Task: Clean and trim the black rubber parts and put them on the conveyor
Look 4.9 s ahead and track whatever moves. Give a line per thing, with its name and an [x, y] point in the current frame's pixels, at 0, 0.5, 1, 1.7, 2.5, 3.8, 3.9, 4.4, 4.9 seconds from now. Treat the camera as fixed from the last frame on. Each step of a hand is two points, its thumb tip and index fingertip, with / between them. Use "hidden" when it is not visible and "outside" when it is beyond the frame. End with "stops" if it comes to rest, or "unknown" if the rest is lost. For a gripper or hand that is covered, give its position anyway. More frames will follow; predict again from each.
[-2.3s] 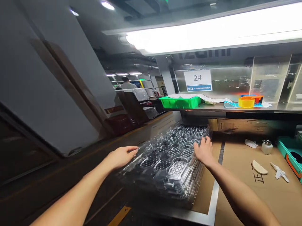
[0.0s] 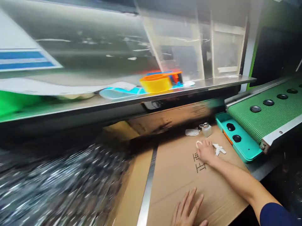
cream half-round sponge: [199, 144] hidden hidden [189, 152] [188, 155] [191, 160] [193, 164] [191, 150] [193, 149]
round black rubber part: [255, 109] [252, 111] [198, 145] [188, 155] [191, 151] [190, 152] [192, 153] [189, 155] [192, 156]
left hand: [196, 220]/[201, 198] [255, 109]/[250, 105] [205, 143]/[202, 141] [182, 152]/[189, 149] [184, 151]/[189, 149] [186, 151]/[191, 151] stops

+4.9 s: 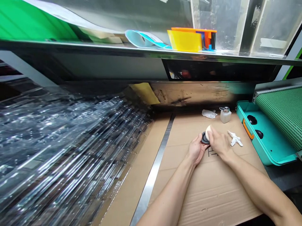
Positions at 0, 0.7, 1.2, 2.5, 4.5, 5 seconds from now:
cream half-round sponge: [208, 132] [217, 136] [216, 134] [209, 129] [219, 130] [219, 130]
twisted white cloth: [235, 139] [235, 139] [235, 139] [235, 139] [218, 152] [219, 152]
round black rubber part: [205, 138] [200, 135] [198, 136] [203, 137] hidden hidden
left hand: [202, 132]/[207, 133] [195, 131]/[203, 129] [192, 131]/[202, 128] [198, 131]/[207, 130] unknown
right hand: [209, 134]/[210, 127] [227, 124]/[228, 124] [213, 138]/[217, 131] [209, 132]/[211, 130] [210, 150]/[217, 151] [211, 150]/[217, 150]

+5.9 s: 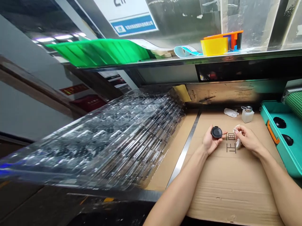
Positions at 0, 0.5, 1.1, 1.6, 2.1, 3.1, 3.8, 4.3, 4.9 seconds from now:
twisted white cloth: [237, 139] [226, 136] [226, 138] [227, 139] hidden hidden hidden hidden hidden
round black rubber part: [217, 132] [222, 140] [223, 143] [224, 145] [225, 146] [220, 136] [217, 135] [218, 130] [220, 134]
left hand: [213, 124]/[221, 128] [222, 128]/[229, 141] [226, 132]/[228, 148] [226, 132]/[228, 148] [227, 134]/[229, 149] [218, 130]/[226, 134] [214, 131]/[223, 131] [221, 128]/[219, 125] [229, 138]/[219, 124]
right hand: [234, 130]/[235, 133] [228, 137]/[227, 138] [228, 139]/[229, 144] [229, 142]/[229, 147] [230, 142]/[230, 147] [232, 139]/[232, 144] [236, 134]/[235, 135] stops

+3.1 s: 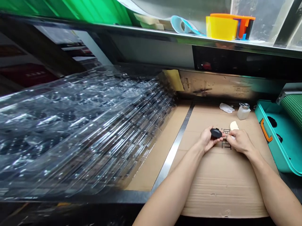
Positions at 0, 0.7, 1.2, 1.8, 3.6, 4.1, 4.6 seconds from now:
round black rubber part: [216, 133] [213, 132] [215, 127] [218, 131] [206, 122] stops
round black rubber part: hidden hidden hidden hidden outside [230, 128] [216, 129]
left hand: [214, 127]/[222, 132] [210, 127]/[219, 128] [219, 125]/[216, 122] [226, 136]/[217, 121] outside [235, 126]/[234, 122] [214, 124]/[219, 124]
right hand: [228, 137]/[228, 141] [232, 132]/[230, 133] stops

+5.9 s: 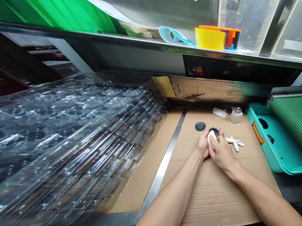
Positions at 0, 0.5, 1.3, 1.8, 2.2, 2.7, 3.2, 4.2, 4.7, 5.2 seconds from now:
cream half-round sponge: [211, 137] [219, 132] [219, 130] [219, 138] [220, 143] [215, 133] [214, 136] [223, 147] stops
twisted white cloth: [235, 143] [235, 143] [235, 143] [235, 143] [235, 143] [235, 143] [235, 143] [223, 138] [217, 135] [222, 139]
round black rubber part: [215, 132] [212, 133] [213, 135] [214, 134] [217, 135] [212, 137] [219, 134] [212, 136] [217, 141] [219, 143]
left hand: [209, 127]/[217, 126] [208, 128]/[215, 127] [211, 128]/[218, 126] [211, 129]/[218, 128] [213, 129]/[220, 129] [211, 129]/[220, 127] [212, 129]/[221, 128] [208, 128]/[219, 134] [214, 129]/[223, 141] [217, 129]/[223, 145]
right hand: [213, 139]/[213, 130] [219, 136]/[219, 126] [218, 132]/[221, 127] [219, 137]/[219, 135] [219, 138]/[219, 139] [218, 131]/[220, 125] [215, 135]/[219, 127] [229, 131]/[228, 132] [221, 135]/[219, 136] [223, 139]/[221, 141]

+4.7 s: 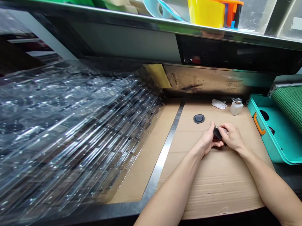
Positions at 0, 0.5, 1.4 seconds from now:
twisted white cloth: [217, 127] [222, 132] [232, 139]
left hand: [214, 121]/[223, 133] [217, 122]/[223, 138] [224, 123]/[224, 140]
right hand: [221, 128]/[219, 129] [223, 132]/[221, 134] [225, 132]/[225, 136]

